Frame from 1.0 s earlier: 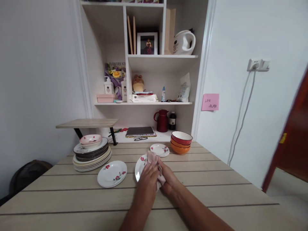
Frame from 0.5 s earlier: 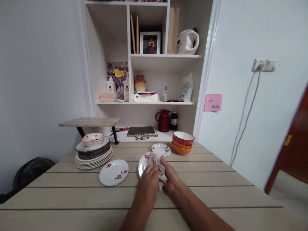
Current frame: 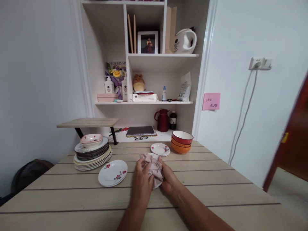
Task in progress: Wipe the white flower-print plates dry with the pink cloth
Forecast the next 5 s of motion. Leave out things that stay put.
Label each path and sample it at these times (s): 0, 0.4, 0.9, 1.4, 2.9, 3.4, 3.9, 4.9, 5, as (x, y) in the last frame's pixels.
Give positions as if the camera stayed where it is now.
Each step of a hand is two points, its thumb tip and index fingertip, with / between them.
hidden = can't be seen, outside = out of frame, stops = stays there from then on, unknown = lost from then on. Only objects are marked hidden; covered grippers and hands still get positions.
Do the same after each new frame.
pink cloth: (153, 166) (154, 169) (155, 168) (155, 170) (146, 166) (147, 166) (150, 167) (157, 167) (156, 167)
left hand: (150, 175)/(152, 164) (149, 175)/(155, 165) (150, 175)/(155, 166) (152, 176)/(157, 169) (143, 171)/(143, 165) (143, 170)/(143, 163) (145, 172)/(146, 163) (157, 180)/(159, 169) (156, 176)/(157, 171)

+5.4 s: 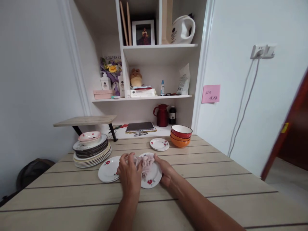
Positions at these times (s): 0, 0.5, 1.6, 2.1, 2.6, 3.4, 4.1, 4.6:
white flower-print plate: (149, 171) (151, 165) (148, 170) (146, 166) (150, 162) (146, 167) (149, 166) (151, 163)
pink cloth: (143, 164) (150, 162) (149, 163) (153, 165) (154, 162) (151, 162) (151, 164) (153, 164)
left hand: (137, 161)/(134, 154) (140, 163)/(147, 154) (151, 168)/(156, 161) (156, 171)/(161, 162) (154, 172)/(160, 163) (152, 168)/(155, 155) (153, 170)/(156, 157) (153, 171)/(155, 158)
right hand: (153, 154)/(146, 158) (157, 152)/(148, 155) (153, 154)/(147, 157) (155, 153)/(147, 157) (159, 150)/(150, 154) (153, 153)/(145, 157) (154, 153)/(147, 156) (158, 151)/(150, 154)

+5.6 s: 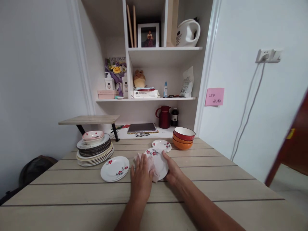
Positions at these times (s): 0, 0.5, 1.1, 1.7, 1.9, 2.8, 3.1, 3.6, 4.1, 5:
white flower-print plate: (155, 164) (153, 178) (154, 168) (154, 165) (150, 169) (154, 165) (152, 164) (153, 164) (152, 165) (150, 169)
pink cloth: (146, 166) (147, 168) (145, 166) (154, 159) (155, 162) (146, 163) (156, 162) (152, 164) (151, 164) (152, 167)
left hand: (150, 170)/(147, 156) (148, 167)/(145, 155) (150, 171)/(147, 156) (152, 171)/(159, 162) (152, 173)/(161, 159) (145, 170)/(149, 157) (153, 173)/(159, 161) (152, 171)/(155, 159) (152, 171)/(155, 160) (148, 164)/(150, 158)
right hand: (161, 151)/(153, 155) (152, 160)/(149, 163) (158, 154)/(151, 157) (161, 152)/(152, 155) (156, 155)/(150, 158) (160, 153)/(152, 155) (160, 153)/(152, 156) (162, 152)/(153, 154) (160, 152)/(151, 155) (156, 154)/(149, 158)

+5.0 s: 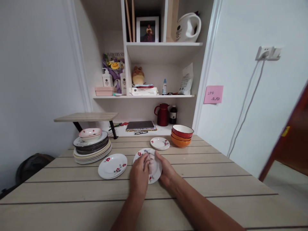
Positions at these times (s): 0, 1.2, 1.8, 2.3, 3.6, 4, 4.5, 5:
white flower-print plate: (148, 166) (153, 166) (153, 164) (150, 167) (152, 160) stops
pink cloth: (150, 164) (151, 160) (150, 158) (150, 161) (155, 163) (148, 158) (151, 162) (152, 162)
left hand: (146, 162)/(148, 155) (145, 161)/(147, 151) (155, 165)/(157, 163) (142, 160)/(146, 157) (152, 173)/(163, 165) (146, 171)/(154, 159) (158, 171)/(159, 168) (157, 173)/(160, 170)
right hand: (154, 152)/(147, 155) (158, 151)/(149, 151) (158, 151)/(151, 152) (154, 152)/(148, 154) (160, 149)/(151, 153) (160, 148)/(152, 150) (160, 148)/(151, 152) (159, 148)/(150, 153)

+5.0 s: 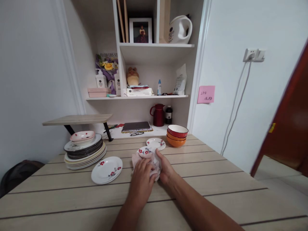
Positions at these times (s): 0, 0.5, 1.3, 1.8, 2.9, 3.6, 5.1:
white flower-print plate: (148, 162) (148, 162) (147, 163) (144, 163) (143, 167) (146, 162) (143, 165)
pink cloth: (148, 164) (148, 164) (140, 159) (148, 163) (145, 161) (150, 165) (147, 166)
left hand: (153, 175)/(155, 172) (154, 175)/(156, 172) (148, 167)/(148, 157) (154, 175)/(160, 166) (148, 163)/(148, 150) (155, 174)/(159, 159) (147, 169)/(154, 159)

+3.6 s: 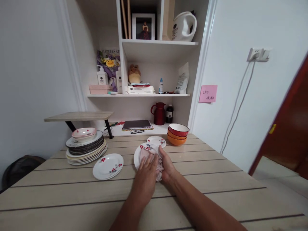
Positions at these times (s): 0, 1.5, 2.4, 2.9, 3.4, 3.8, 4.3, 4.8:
white flower-print plate: (147, 160) (144, 162) (143, 163) (144, 163) (145, 160) (147, 160) (146, 161) (153, 156)
pink cloth: (151, 162) (147, 164) (147, 166) (144, 163) (152, 169) (145, 163) (146, 165) (151, 157)
left hand: (155, 171)/(160, 157) (148, 166)/(155, 157) (147, 163)/(152, 154) (146, 161)/(146, 151) (156, 168)/(163, 162) (145, 161)/(149, 151) (151, 163)/(150, 151) (144, 159)/(146, 148)
right hand: (157, 147)/(148, 153) (153, 148)/(144, 152) (153, 150)/(144, 154) (153, 149)/(144, 152) (158, 147)/(147, 153) (156, 147)/(145, 149) (154, 148)/(144, 151) (163, 143)/(150, 143)

